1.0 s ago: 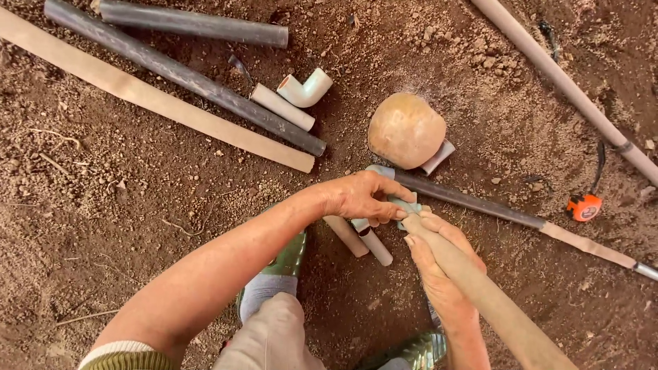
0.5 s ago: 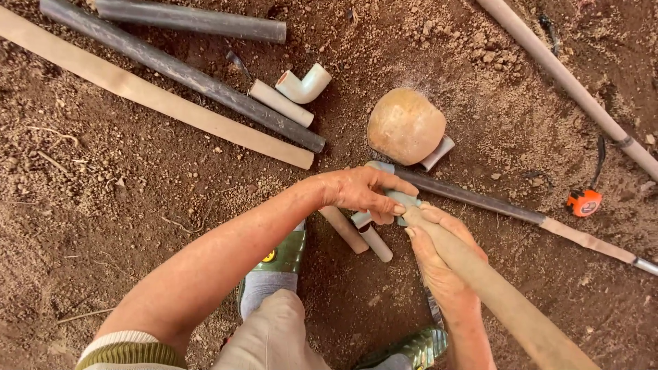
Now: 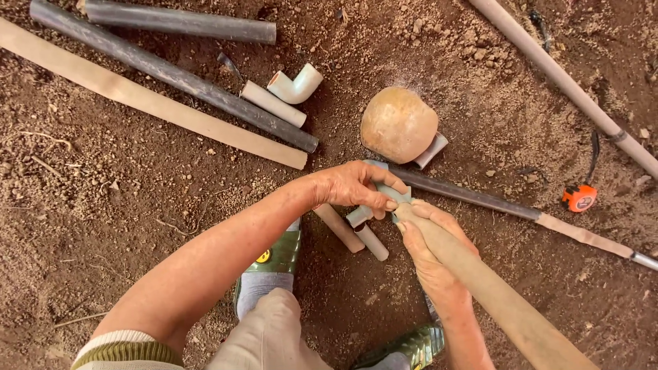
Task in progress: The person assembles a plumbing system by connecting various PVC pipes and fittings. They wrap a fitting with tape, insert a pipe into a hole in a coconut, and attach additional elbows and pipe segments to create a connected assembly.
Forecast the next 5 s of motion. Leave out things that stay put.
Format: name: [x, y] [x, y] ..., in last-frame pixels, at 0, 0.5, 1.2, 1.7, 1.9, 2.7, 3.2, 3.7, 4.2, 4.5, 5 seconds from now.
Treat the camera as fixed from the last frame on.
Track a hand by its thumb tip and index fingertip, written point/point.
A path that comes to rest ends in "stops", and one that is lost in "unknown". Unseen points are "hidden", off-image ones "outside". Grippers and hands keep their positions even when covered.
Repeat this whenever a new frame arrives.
tan hose piece with red lining: [489, 288] [518, 258] [513, 245] [508, 241] [512, 252] [532, 224] [638, 165] [552, 148] [630, 79] [628, 110] [579, 61]
short grey-green PVC pipe connector: [391, 191] [389, 181] [392, 183] [388, 180] [391, 181] [391, 178] [455, 128] [454, 174] [452, 139] hidden hidden
left hand: [391, 208]/[405, 193] [379, 200]/[386, 166] [388, 196]/[399, 182] [383, 190]/[399, 185] [385, 189]/[396, 185] [403, 190]/[409, 166] [479, 143]/[480, 119] [545, 195]/[578, 79] [654, 147]/[637, 125] outside/[651, 147] outside
right hand: [402, 227]/[409, 206] [404, 206]/[402, 190] [414, 184]/[417, 186] [405, 175]/[399, 192] [398, 179]/[404, 189] [435, 172]/[430, 175] [549, 108]/[535, 115] [466, 152]/[474, 131] [442, 159]/[455, 136] [408, 149]/[415, 132] [396, 152]/[405, 135]

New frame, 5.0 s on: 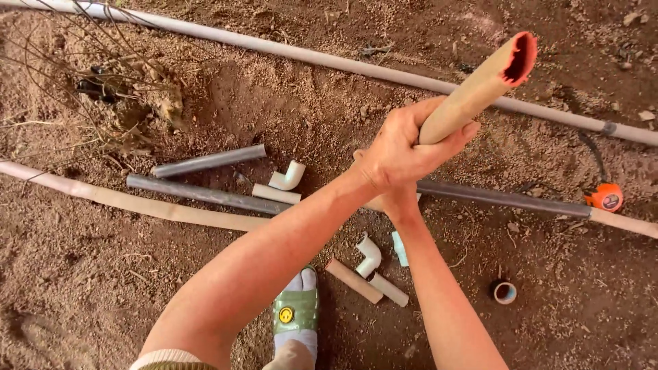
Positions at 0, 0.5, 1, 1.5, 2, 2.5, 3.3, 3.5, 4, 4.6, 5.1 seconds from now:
tan hose piece with red lining: [458, 108] [416, 101] [434, 107] [434, 129] [441, 112] [444, 116] [461, 122] [452, 130] [419, 125] [458, 111] [458, 135]
left hand: [464, 132]/[465, 126] [428, 127]/[427, 135] [424, 140]/[424, 142] [411, 146]/[416, 153] [408, 144]/[419, 146] [414, 155]/[420, 154] [410, 165]/[392, 172] [408, 170]/[394, 179] [400, 160]/[424, 161] [419, 180]/[418, 162] [416, 179]/[409, 163]
right hand: [381, 205]/[382, 189] [389, 214]/[392, 195] [384, 210]/[386, 189] [383, 204]/[386, 181] [389, 214]/[392, 188] [391, 198]/[397, 147] [389, 106]/[391, 125] [380, 123]/[389, 146] [374, 116]/[374, 135] [388, 118]/[390, 136] [375, 139]/[378, 156]

